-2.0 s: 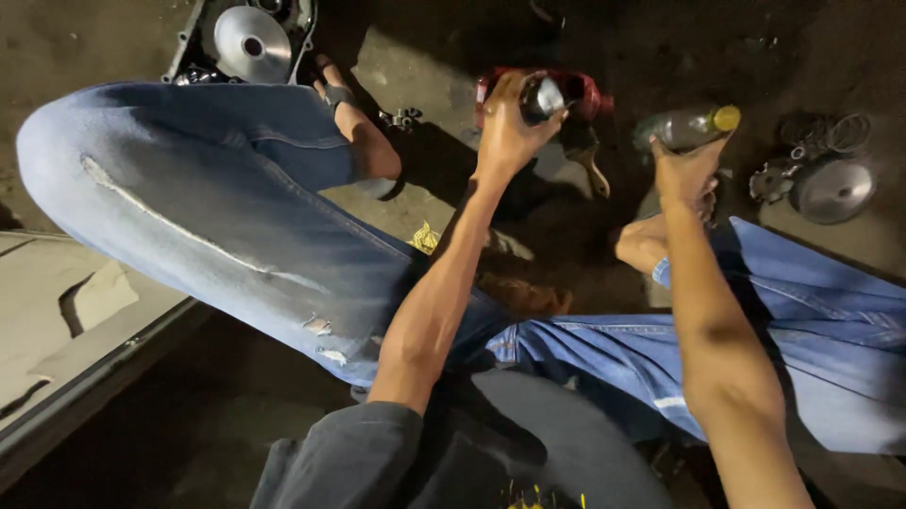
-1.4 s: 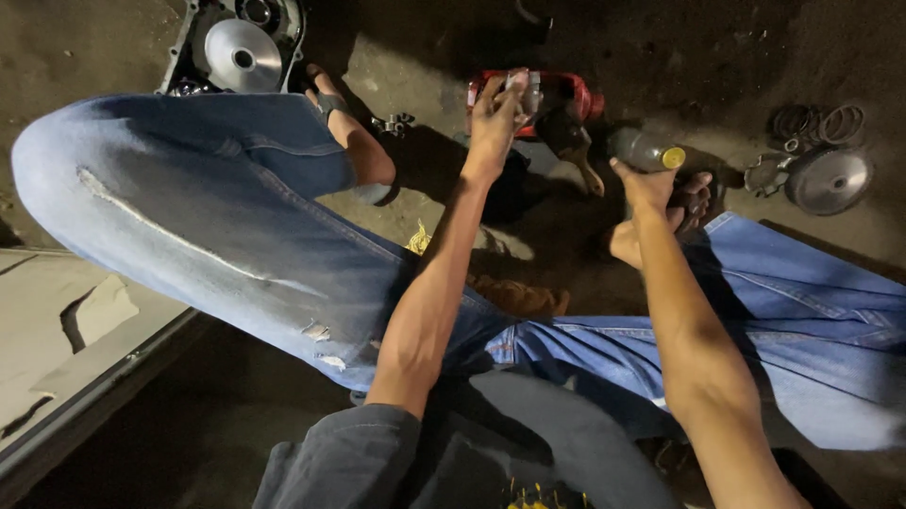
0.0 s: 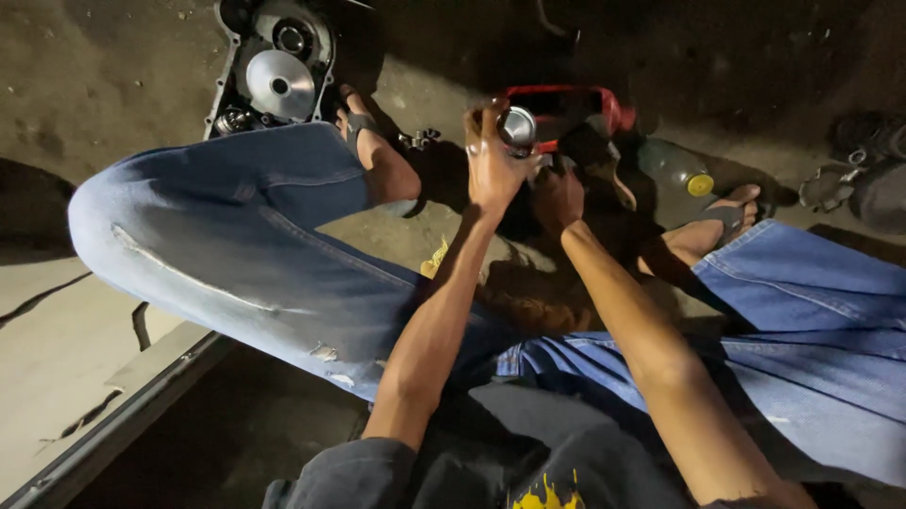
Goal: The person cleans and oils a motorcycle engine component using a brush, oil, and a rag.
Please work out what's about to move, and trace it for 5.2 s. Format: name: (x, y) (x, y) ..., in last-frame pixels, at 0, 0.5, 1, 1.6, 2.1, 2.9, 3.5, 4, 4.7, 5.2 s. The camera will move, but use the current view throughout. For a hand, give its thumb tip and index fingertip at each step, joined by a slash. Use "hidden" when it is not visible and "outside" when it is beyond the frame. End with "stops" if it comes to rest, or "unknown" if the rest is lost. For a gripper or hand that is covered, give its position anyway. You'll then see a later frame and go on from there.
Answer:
silver cone-shaped metal cap: (517, 127) (516, 114) (532, 95) (539, 126) (535, 142) (544, 115) (566, 143) (575, 119) (555, 145) (550, 130)
dark navy rag: (529, 206) (532, 195) (531, 224) (639, 90) (559, 100) (588, 103) (575, 110) (636, 112) (566, 120) (567, 124)
left hand: (540, 150)/(491, 102) (531, 135)/(503, 80) (525, 128)/(512, 68) (522, 163)/(533, 113) (526, 166)/(524, 131) (528, 145)/(541, 99) (556, 183)/(554, 117) (561, 164)/(559, 87) (554, 162)/(562, 137) (539, 130)/(551, 132)
right hand: (539, 177)/(540, 168) (535, 194)/(539, 183) (538, 212)/(538, 196) (624, 149)/(626, 150) (566, 162)/(566, 142) (591, 142)/(593, 117) (567, 149)/(577, 111) (711, 79)/(639, 95) (579, 146)/(594, 117) (557, 131)/(574, 112)

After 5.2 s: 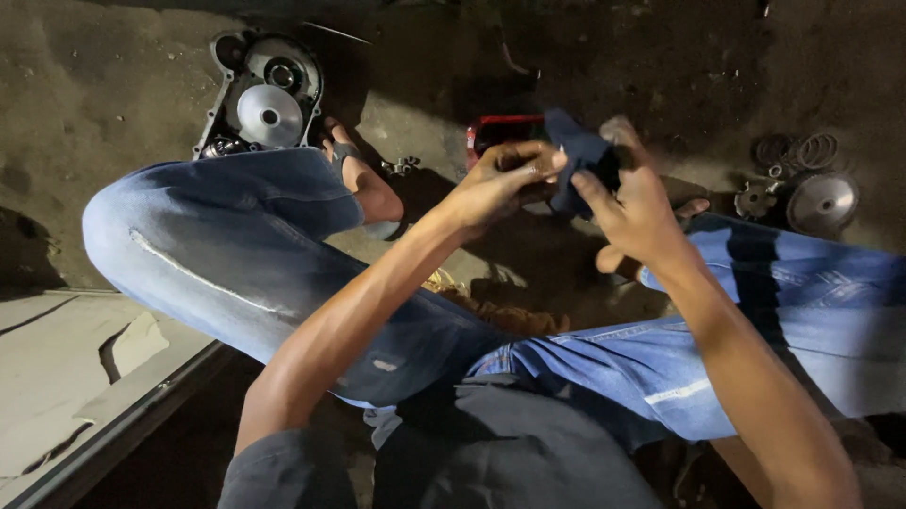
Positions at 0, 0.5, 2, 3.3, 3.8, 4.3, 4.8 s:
silver cone-shaped metal cap: (562, 161) hidden (582, 147) (559, 147) (564, 169) (567, 157) (569, 146)
dark navy rag: (580, 160) (601, 152) (607, 147) (580, 140) (577, 155) (581, 159) (603, 124)
left hand: (551, 161)/(562, 158) (553, 154)/(531, 95) (570, 174)/(563, 157) (547, 173)/(540, 158) (554, 186)/(548, 159) (543, 150)/(536, 139) (542, 146)/(549, 152)
right hand: (570, 167)/(587, 146) (661, 113)/(636, 132) (604, 156)/(604, 156) (571, 179)/(565, 128) (574, 171)/(572, 125) (571, 176)/(565, 130) (603, 131)/(608, 123)

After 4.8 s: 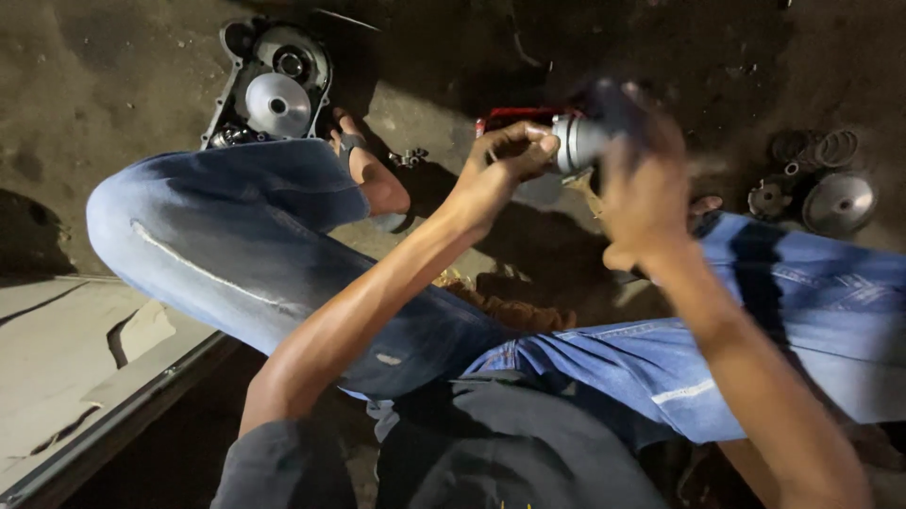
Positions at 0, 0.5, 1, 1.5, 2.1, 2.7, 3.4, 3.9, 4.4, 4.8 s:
silver cone-shaped metal cap: (578, 143) (568, 155) (559, 166) (588, 154) (580, 170) (591, 162) (577, 142) (578, 131) (579, 121) (579, 119)
dark navy rag: (613, 120) (567, 167) (570, 158) (629, 145) (586, 155) (601, 182) (609, 138) (536, 153) (614, 129) (614, 135)
left hand: (551, 142)/(557, 148) (544, 167)/(558, 158) (554, 168)/(558, 171) (554, 145)/(566, 154) (569, 173)/(575, 170) (571, 164)/(576, 160) (549, 137)/(560, 138) (538, 136)/(541, 121) (552, 139)/(564, 130) (564, 152)/(555, 144)
right hand: (613, 127)/(619, 119) (557, 185)/(550, 129) (579, 180)/(585, 133) (621, 191)/(630, 199) (613, 145)/(615, 143) (634, 120)/(624, 153) (594, 165)/(633, 132) (568, 177)/(555, 129) (621, 162)/(633, 109) (616, 160)/(601, 178)

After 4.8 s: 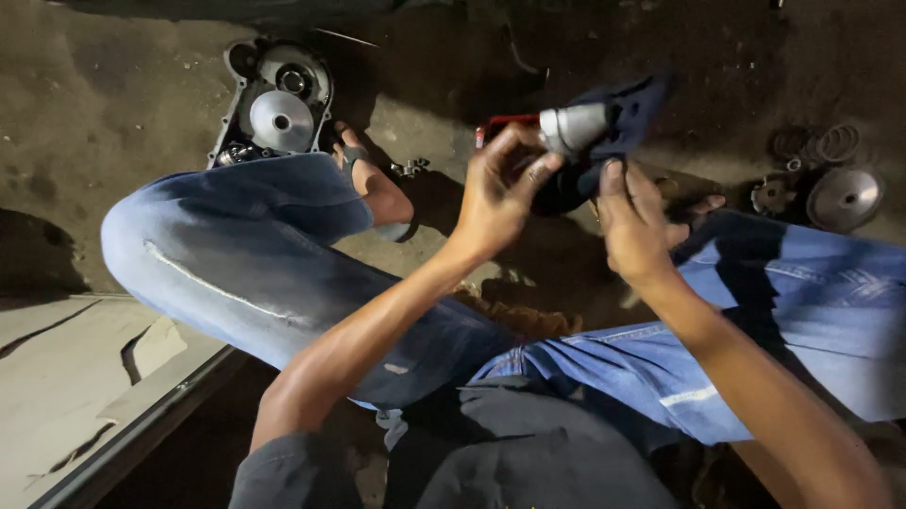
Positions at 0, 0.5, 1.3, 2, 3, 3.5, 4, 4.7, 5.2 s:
silver cone-shaped metal cap: (572, 127) (564, 115) (571, 140) (576, 161) (596, 137) (581, 124) (569, 112) (560, 111) (572, 126)
dark navy rag: (609, 141) (653, 129) (556, 148) (635, 160) (532, 170) (572, 142) (558, 164) (622, 146) (602, 181)
left hand: (559, 159)/(549, 153) (550, 143)/(540, 124) (546, 193)/(531, 135) (558, 174)/(549, 158) (546, 183)/(561, 149) (558, 162)/(558, 155) (537, 137)/(545, 129) (533, 145)/(538, 136) (551, 162)/(561, 158)
right hand: (612, 166)/(598, 184) (673, 137)/(668, 136) (579, 180)/(566, 136) (648, 144)/(658, 117) (559, 194)/(555, 175) (586, 170)/(596, 135) (572, 184)/(564, 158) (618, 142)/(664, 77) (602, 150)/(607, 122)

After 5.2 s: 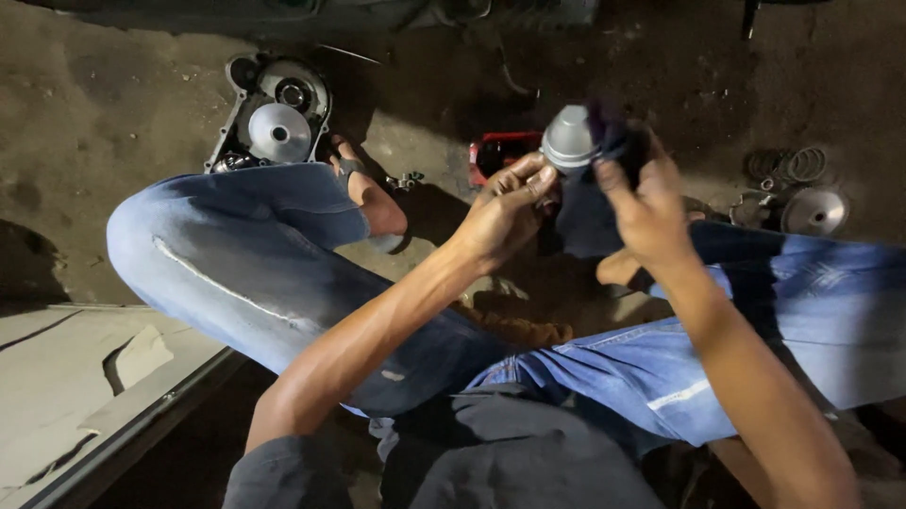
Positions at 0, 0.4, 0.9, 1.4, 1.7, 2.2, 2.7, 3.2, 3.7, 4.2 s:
silver cone-shaped metal cap: (569, 139) (578, 150) (581, 146) (568, 134) (568, 137) (577, 154) (575, 156) (582, 166) (577, 155) (576, 149)
dark navy rag: (597, 191) (615, 180) (607, 186) (563, 166) (597, 167) (611, 180) (627, 170) (623, 171) (608, 181) (607, 179)
left hand: (549, 172)/(558, 168) (577, 193)/(555, 117) (543, 163)/(564, 149) (545, 184)/(552, 158) (543, 175)/(555, 153) (546, 186)/(562, 166) (544, 182)/(560, 162) (549, 179)/(570, 161) (546, 167)/(564, 136) (559, 167)/(570, 129)
right hand: (598, 161)/(602, 135) (620, 155)/(637, 169) (629, 148)/(627, 167) (584, 182)/(567, 158) (632, 176)/(613, 118) (648, 150)/(644, 113) (682, 141)/(640, 133) (632, 159)/(621, 145) (622, 169)/(609, 170) (602, 177)/(595, 177)

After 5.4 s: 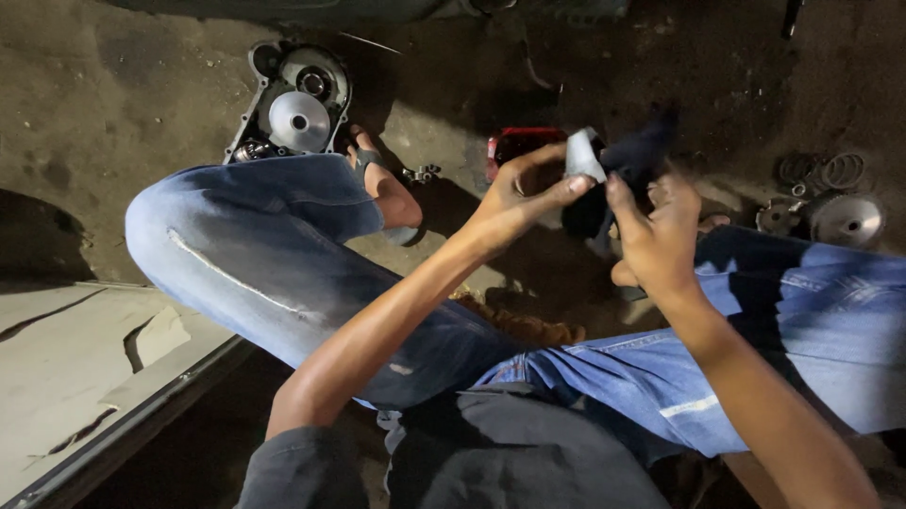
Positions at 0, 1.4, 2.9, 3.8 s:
silver cone-shaped metal cap: (585, 156) (564, 147) (573, 158) (581, 185)
dark navy rag: (623, 170) (588, 165) (595, 181) (604, 252)
left hand: (580, 187)/(576, 153) (559, 176)/(562, 120) (556, 198)/(581, 118) (559, 222)/(589, 146)
right hand: (611, 180)/(618, 186) (595, 203)/(589, 173) (609, 206)/(612, 169) (625, 226)/(616, 202)

